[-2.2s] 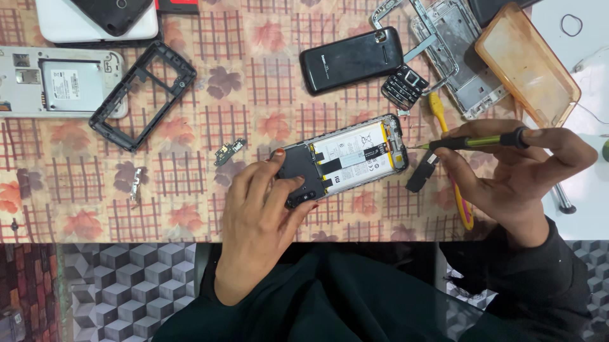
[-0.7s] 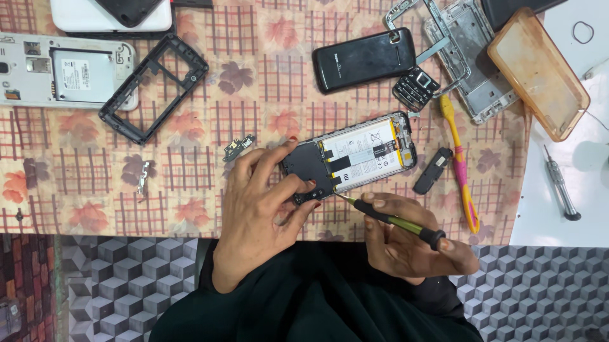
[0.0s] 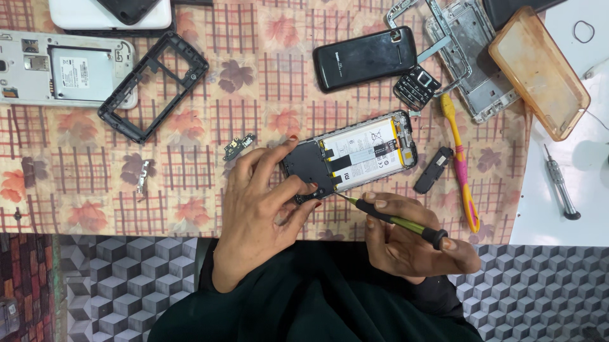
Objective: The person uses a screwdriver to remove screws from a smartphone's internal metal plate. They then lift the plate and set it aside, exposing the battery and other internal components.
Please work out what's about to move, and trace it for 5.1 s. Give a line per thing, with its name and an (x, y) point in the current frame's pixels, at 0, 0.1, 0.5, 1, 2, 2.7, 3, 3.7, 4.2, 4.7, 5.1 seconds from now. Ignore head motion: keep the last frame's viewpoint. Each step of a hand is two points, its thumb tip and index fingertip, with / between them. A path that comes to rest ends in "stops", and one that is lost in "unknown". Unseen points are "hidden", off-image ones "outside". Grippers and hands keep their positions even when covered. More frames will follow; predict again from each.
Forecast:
black and green screwdriver: (397, 220) (398, 220) (398, 219) (400, 217) (399, 222) (414, 235) (406, 241) (405, 240) (388, 223) (379, 220) (375, 217)
left hand: (314, 207)/(303, 192) (314, 207)/(303, 192) (314, 206)/(301, 194) (314, 207)/(303, 194) (322, 202)/(319, 193) (331, 204)/(328, 193) (330, 209)/(328, 200) (332, 209)/(331, 201) (330, 206)/(334, 192) stops
right hand: (371, 211)/(436, 233) (370, 213)/(439, 234) (368, 212)/(440, 234) (374, 214)/(448, 236) (370, 217)/(442, 233) (386, 229)/(466, 248) (379, 239)/(446, 238) (376, 244)/(433, 224) (362, 219)/(434, 245) (369, 234)/(405, 227) (358, 214)/(411, 236)

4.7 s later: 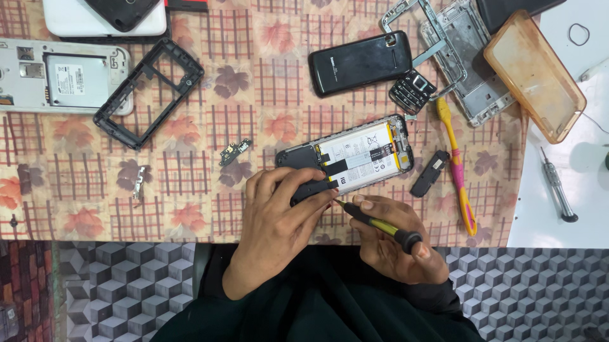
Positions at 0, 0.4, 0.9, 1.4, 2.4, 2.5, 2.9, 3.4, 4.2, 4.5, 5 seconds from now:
black and green screwdriver: (376, 222) (371, 220) (371, 216) (372, 217) (387, 218) (388, 219) (390, 219) (388, 222) (384, 224) (387, 224) (394, 219)
left hand: (327, 208)/(332, 192) (325, 210)/(331, 192) (326, 211)/(324, 193) stops
right hand: (366, 237)/(401, 230) (355, 216)/(407, 239) (355, 211)/(405, 227) (357, 215)/(408, 227) (370, 216)/(437, 226) (371, 215)/(438, 225) (371, 215)/(437, 226) (369, 215)/(432, 221) (365, 215)/(429, 224) (365, 216)/(427, 225) (371, 216)/(443, 228)

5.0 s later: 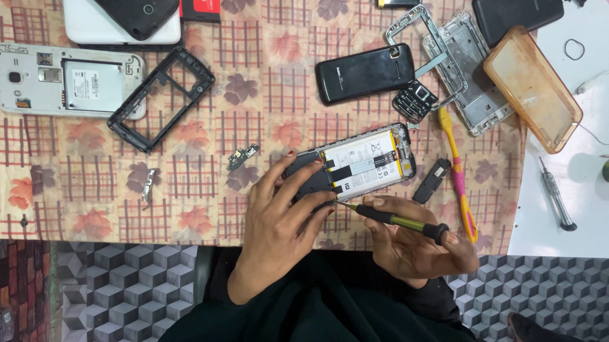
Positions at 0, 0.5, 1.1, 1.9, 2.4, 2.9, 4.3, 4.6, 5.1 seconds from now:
black and green screwdriver: (397, 220) (394, 221) (391, 221) (389, 223) (393, 227) (391, 226) (374, 217) (374, 224) (450, 210)
left hand: (331, 213)/(327, 197) (325, 210)/(328, 198) (325, 210)/(328, 198) (331, 210)/(327, 202) (331, 214)/(328, 205) (330, 211)/(326, 199) (310, 219)/(315, 197) (311, 226)/(316, 202) (318, 236)/(315, 211)
right hand: (374, 217)/(445, 229) (370, 218)/(436, 228) (367, 217)/(434, 229) (366, 217)/(432, 229) (371, 222)/(433, 238) (366, 220)/(429, 232) (357, 210)/(396, 220) (330, 223)/(390, 234) (427, 185)/(506, 208)

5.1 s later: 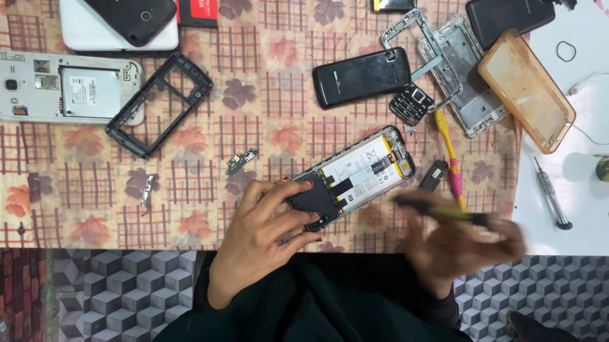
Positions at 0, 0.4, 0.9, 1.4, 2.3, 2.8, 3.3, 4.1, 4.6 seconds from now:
black and green screwdriver: (443, 211) (492, 193) (493, 195) (396, 244) (365, 243) (336, 267) (343, 244) (351, 238) (499, 217)
left hand: (316, 240)/(312, 216) (318, 240)/(309, 220) (317, 236)/(307, 223) (312, 230)/(302, 216) (313, 228)/(304, 215) (309, 227)/(301, 216) (307, 228)/(299, 219) (308, 228)/(298, 220) (312, 229)/(300, 217)
right hand: (420, 187)/(495, 207) (458, 174)/(525, 208) (459, 175)/(524, 211) (361, 240)/(429, 258) (334, 238)/(333, 237) (313, 255)/(336, 247) (317, 250)/(336, 221) (319, 246)/(363, 240) (454, 195)/(530, 230)

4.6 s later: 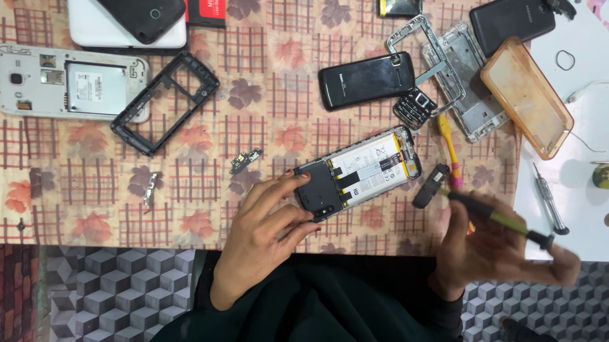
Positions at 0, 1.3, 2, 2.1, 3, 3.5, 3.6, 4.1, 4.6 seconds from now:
black and green screwdriver: (500, 218) (438, 212) (346, 169) (347, 168) (344, 174) (347, 171) (349, 172) (345, 172) (344, 173)
left hand: (315, 229)/(303, 216) (323, 232)/(290, 173) (320, 231)/(300, 197) (319, 230)/(302, 208) (322, 230)/(309, 206) stops
right hand: (454, 196)/(530, 230) (403, 200)/(494, 216) (323, 177)/(376, 154) (325, 175)/(379, 159) (322, 182)/(373, 167) (322, 177)/(376, 155) (324, 176)/(382, 155) (324, 179)/(373, 166) (327, 181)/(375, 173)

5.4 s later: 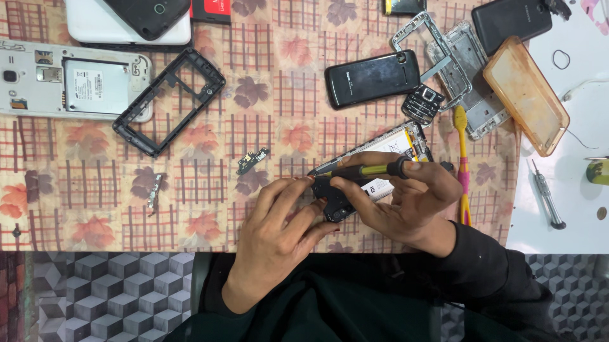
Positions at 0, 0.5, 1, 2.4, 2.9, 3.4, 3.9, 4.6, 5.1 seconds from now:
black and green screwdriver: (365, 170) (367, 172) (367, 172) (335, 205) (347, 198) (366, 191) (507, 244) (542, 196) (499, 168)
left hand: (334, 229)/(319, 204) (334, 229)/(320, 204) (335, 229)/(320, 204) (334, 227)/(318, 201) (336, 227)/(319, 202) (340, 228)/(319, 202) (346, 223)/(331, 194) (348, 227)/(312, 206) (339, 235)/(312, 206)
right hand: (340, 178)/(401, 161) (339, 179)/(398, 159) (341, 179)/(402, 164) (343, 225)/(333, 207) (330, 202)/(345, 162) (332, 190)/(384, 175) (481, 213)/(550, 250) (502, 176)/(586, 198) (464, 162)/(533, 175)

